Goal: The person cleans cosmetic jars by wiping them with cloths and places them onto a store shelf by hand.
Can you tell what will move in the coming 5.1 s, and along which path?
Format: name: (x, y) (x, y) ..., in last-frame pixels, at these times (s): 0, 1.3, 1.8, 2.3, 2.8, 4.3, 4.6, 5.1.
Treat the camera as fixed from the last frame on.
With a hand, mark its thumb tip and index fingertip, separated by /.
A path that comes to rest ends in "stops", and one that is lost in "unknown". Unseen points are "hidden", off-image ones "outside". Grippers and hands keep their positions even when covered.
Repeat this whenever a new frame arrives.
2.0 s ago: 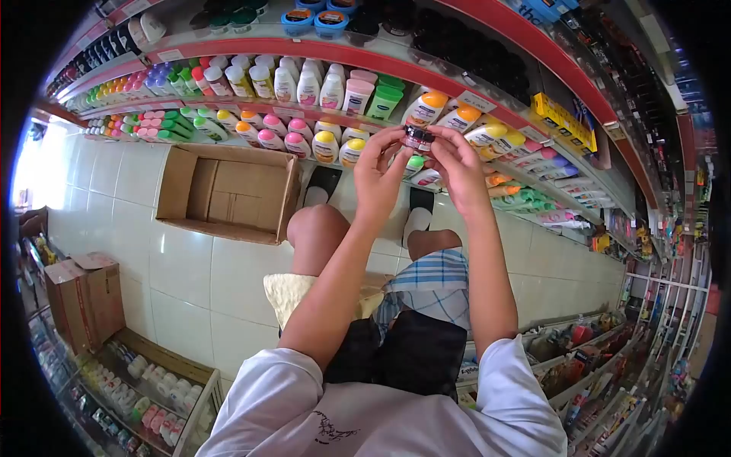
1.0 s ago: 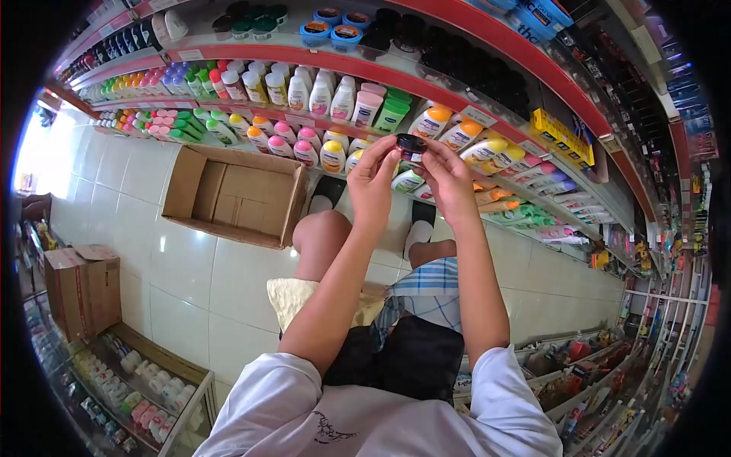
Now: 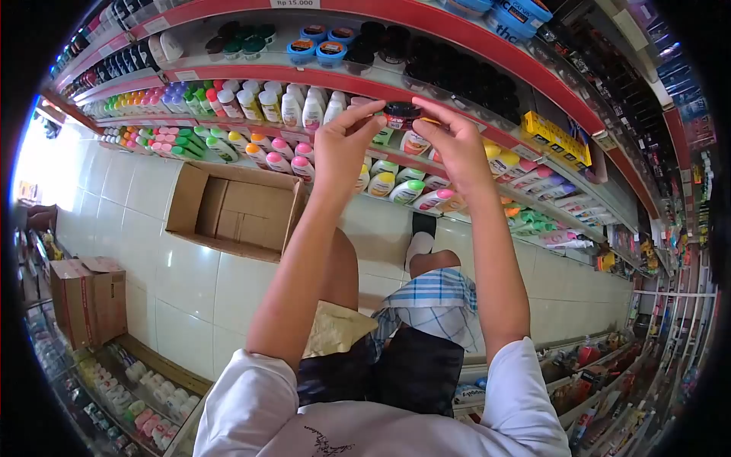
small black-lidded cosmetic jar: (401, 114) (392, 69) (391, 64) hidden hidden (387, 67) stops
small black-lidded cosmetic jar: hidden hidden hidden (398, 41) (380, 51) hidden (404, 212) (394, 209)
pale yellow cloth: (331, 328) (331, 328) (331, 328) (331, 328) (331, 328) (401, 216) (423, 211) (418, 202)
left hand: (380, 120)/(379, 105) (378, 63)/(379, 57) (378, 54)/(380, 49) (375, 40)/(377, 29) (376, 40)/(377, 32) (391, 190)/(408, 199) (398, 191)/(412, 201) (392, 192)/(403, 199)
right hand: (418, 128)/(416, 103) (401, 69)/(399, 61) (402, 66)/(401, 60) (406, 54)/(404, 39) (391, 55)/(408, 42) (403, 210)/(409, 201) (433, 198)/(429, 194) (418, 190)/(406, 186)

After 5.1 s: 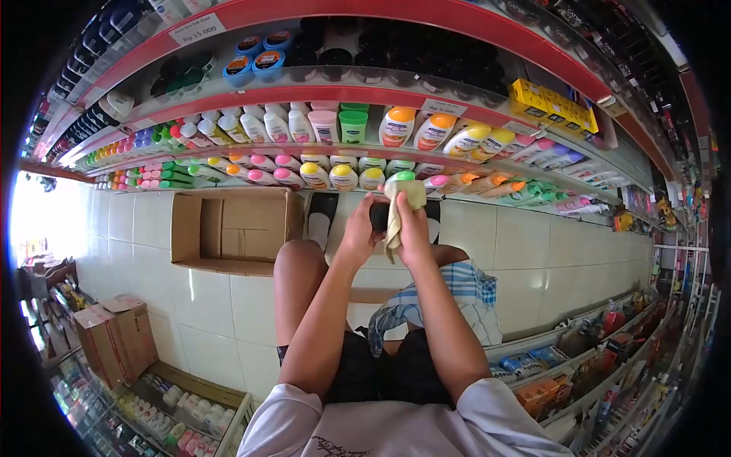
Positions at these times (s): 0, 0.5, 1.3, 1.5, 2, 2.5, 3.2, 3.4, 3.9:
small black-lidded cosmetic jar: (379, 215) (377, 208) (376, 193) (376, 196) (381, 210) (394, 208) (387, 200) stops
pale yellow cloth: (401, 206) (409, 199) (403, 202) (401, 206) (398, 197) (420, 199) (405, 210) (402, 214) (399, 217)
left hand: (373, 197)/(388, 201) (355, 186)/(383, 195) (364, 184)/(373, 187) (360, 184)/(375, 189) (370, 194)/(384, 198) (402, 210)/(391, 197) (389, 206)/(383, 186) (392, 210)/(384, 187) (393, 210)/(387, 189)
right hand: (399, 193)/(387, 189) (405, 193)/(394, 184) (398, 200)/(396, 175) (391, 196)/(393, 182) (383, 201)/(377, 192) (417, 185)/(400, 183) (408, 187)/(394, 174) (412, 187)/(399, 179) (413, 186)/(399, 172)

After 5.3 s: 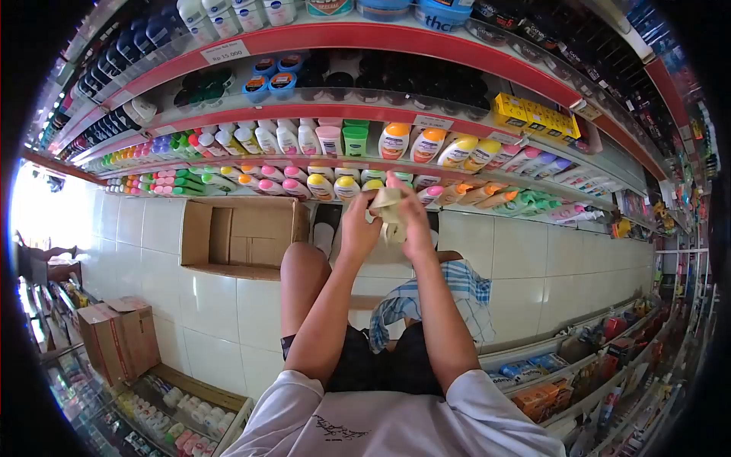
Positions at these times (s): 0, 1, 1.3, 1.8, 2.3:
right hand: (403, 198)/(394, 179) (416, 191)/(403, 177) (405, 196)/(392, 179) (395, 196)/(389, 184) (403, 197)/(398, 178)

